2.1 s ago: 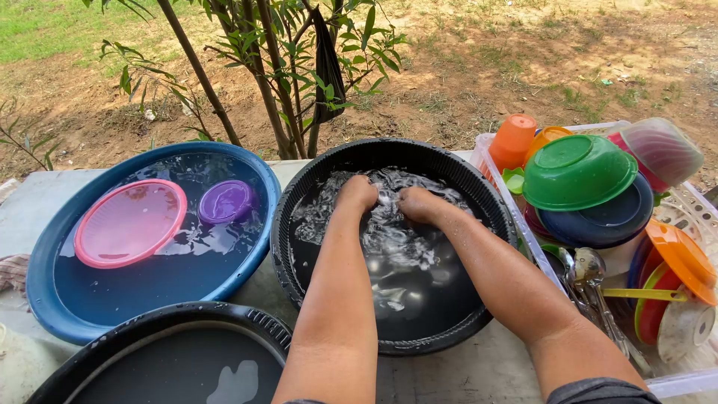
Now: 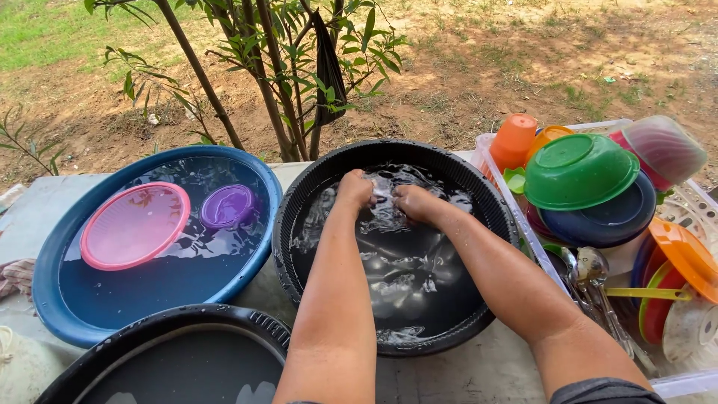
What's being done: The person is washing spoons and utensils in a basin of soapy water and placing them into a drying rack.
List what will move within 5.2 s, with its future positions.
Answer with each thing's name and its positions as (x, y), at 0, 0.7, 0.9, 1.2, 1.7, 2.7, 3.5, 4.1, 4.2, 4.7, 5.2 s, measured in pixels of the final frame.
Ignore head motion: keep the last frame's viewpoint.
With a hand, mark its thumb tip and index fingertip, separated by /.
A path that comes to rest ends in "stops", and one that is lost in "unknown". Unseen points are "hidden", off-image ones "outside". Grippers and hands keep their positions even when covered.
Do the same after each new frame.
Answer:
metal spoon: (381, 193) (384, 203) stops
right hand: (396, 202)/(391, 209) (398, 211)/(395, 210) (395, 215)/(402, 222) (397, 203)/(393, 203) (399, 207)/(399, 210) (392, 205)/(394, 216) (402, 223)/(410, 224) (389, 205)/(390, 211) (390, 208)/(393, 213) (392, 205)/(396, 212) (396, 209)/(398, 213)

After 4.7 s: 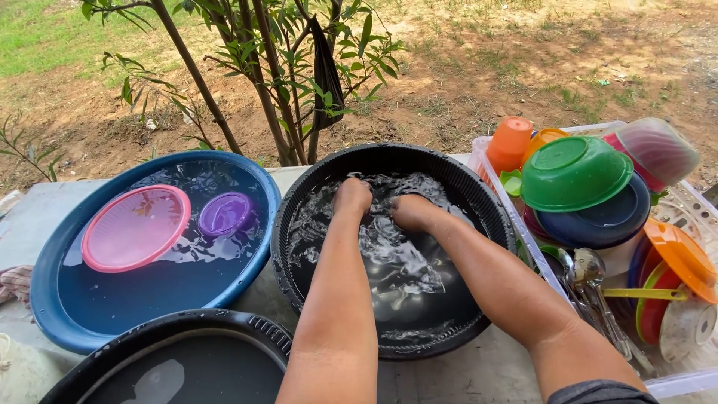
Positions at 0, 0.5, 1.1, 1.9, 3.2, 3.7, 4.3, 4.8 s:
left hand: (361, 183)/(366, 191) (370, 185)/(368, 191) (369, 186)/(370, 194) (363, 185)/(367, 189) (370, 188)/(365, 186) (371, 188)/(368, 181) (384, 191)/(378, 190) (370, 182)/(366, 187)

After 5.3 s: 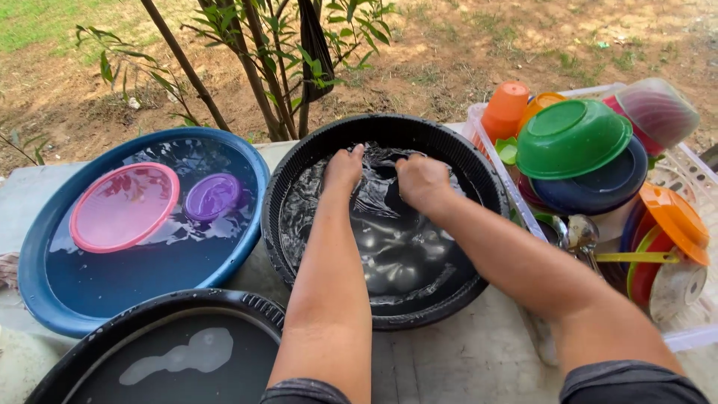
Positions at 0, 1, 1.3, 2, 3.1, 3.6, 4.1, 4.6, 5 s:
metal spoon: hidden hidden hidden (372, 180) (355, 170) (372, 176) (367, 174) (375, 179) (377, 186)
left hand: (360, 144)/(351, 158) (371, 157)/(359, 160) (372, 165)/(365, 169) (373, 163)/(367, 168) (355, 157)/(351, 156) (357, 154)/(351, 157) (362, 157)/(356, 162) (354, 157)/(357, 161) (355, 172)/(352, 166)
right hand: (406, 175)/(406, 176) (535, 226)/(552, 239) (405, 226)/(418, 223) (372, 199)/(380, 201) (379, 182)/(384, 187) (378, 183)/(379, 189) (381, 179)/(382, 183) (384, 179)/(388, 184) (389, 198)/(401, 198)

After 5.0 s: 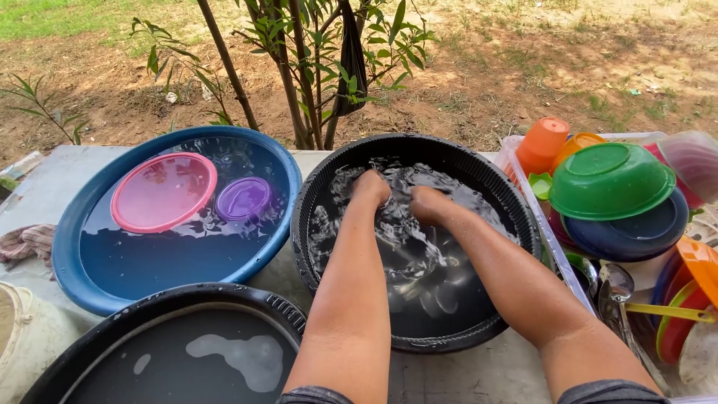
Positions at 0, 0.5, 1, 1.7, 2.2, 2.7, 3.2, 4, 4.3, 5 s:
left hand: (379, 182)/(375, 175) (381, 178)/(379, 175) (380, 180)/(383, 180) (383, 174)/(382, 174) (385, 175)/(382, 177) (382, 168)/(385, 180) (382, 178)/(386, 187) (383, 179)/(383, 184) (386, 167)/(382, 170) (378, 174)/(385, 182)
right hand: (410, 210)/(421, 211) (413, 197)/(420, 203) (410, 197)/(409, 202) (413, 197)/(415, 200) (411, 201)/(410, 201) (413, 200)/(412, 204) (410, 200)/(409, 196) (410, 199)/(410, 203) (413, 207)/(410, 208) (413, 208)/(409, 210)

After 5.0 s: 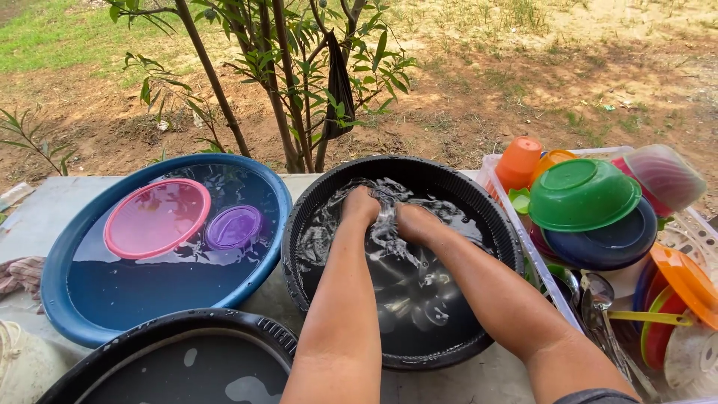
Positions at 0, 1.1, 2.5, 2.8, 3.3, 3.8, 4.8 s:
metal spoon: (387, 214) (373, 202) (382, 211) (385, 221) (388, 216) (506, 205) (619, 337)
left hand: (367, 191)/(374, 198) (363, 187)/(360, 197) (378, 205)/(372, 206) (372, 209)/(370, 213) (379, 194)/(369, 203) (369, 193)/(363, 198) (381, 203)/(374, 208)
right hand: (402, 223)/(398, 224) (375, 215)/(379, 222) (391, 225)/(390, 227) (392, 225)/(398, 238) (394, 227)/(404, 231) (529, 230)/(526, 240) (391, 254)/(400, 252)

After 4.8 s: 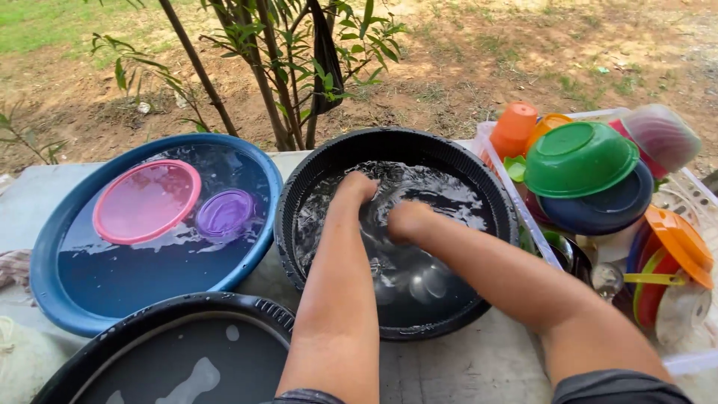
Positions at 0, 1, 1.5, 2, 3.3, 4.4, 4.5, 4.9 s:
metal spoon: hidden hidden hidden (377, 198) (384, 185) (384, 194) stops
left hand: (376, 180)/(369, 186) (387, 159)/(382, 185) (360, 183)/(355, 186) (365, 178)/(359, 172) (368, 172)/(363, 178) (362, 174)/(362, 169) (363, 177)/(365, 171) (363, 176)/(365, 178)
right hand: (387, 231)/(396, 229) (400, 162)/(398, 162) (404, 176)/(402, 179) (385, 203)/(386, 203) (399, 198)/(404, 209) (397, 200)/(402, 212) (396, 201)/(403, 214) (395, 210)/(401, 217)

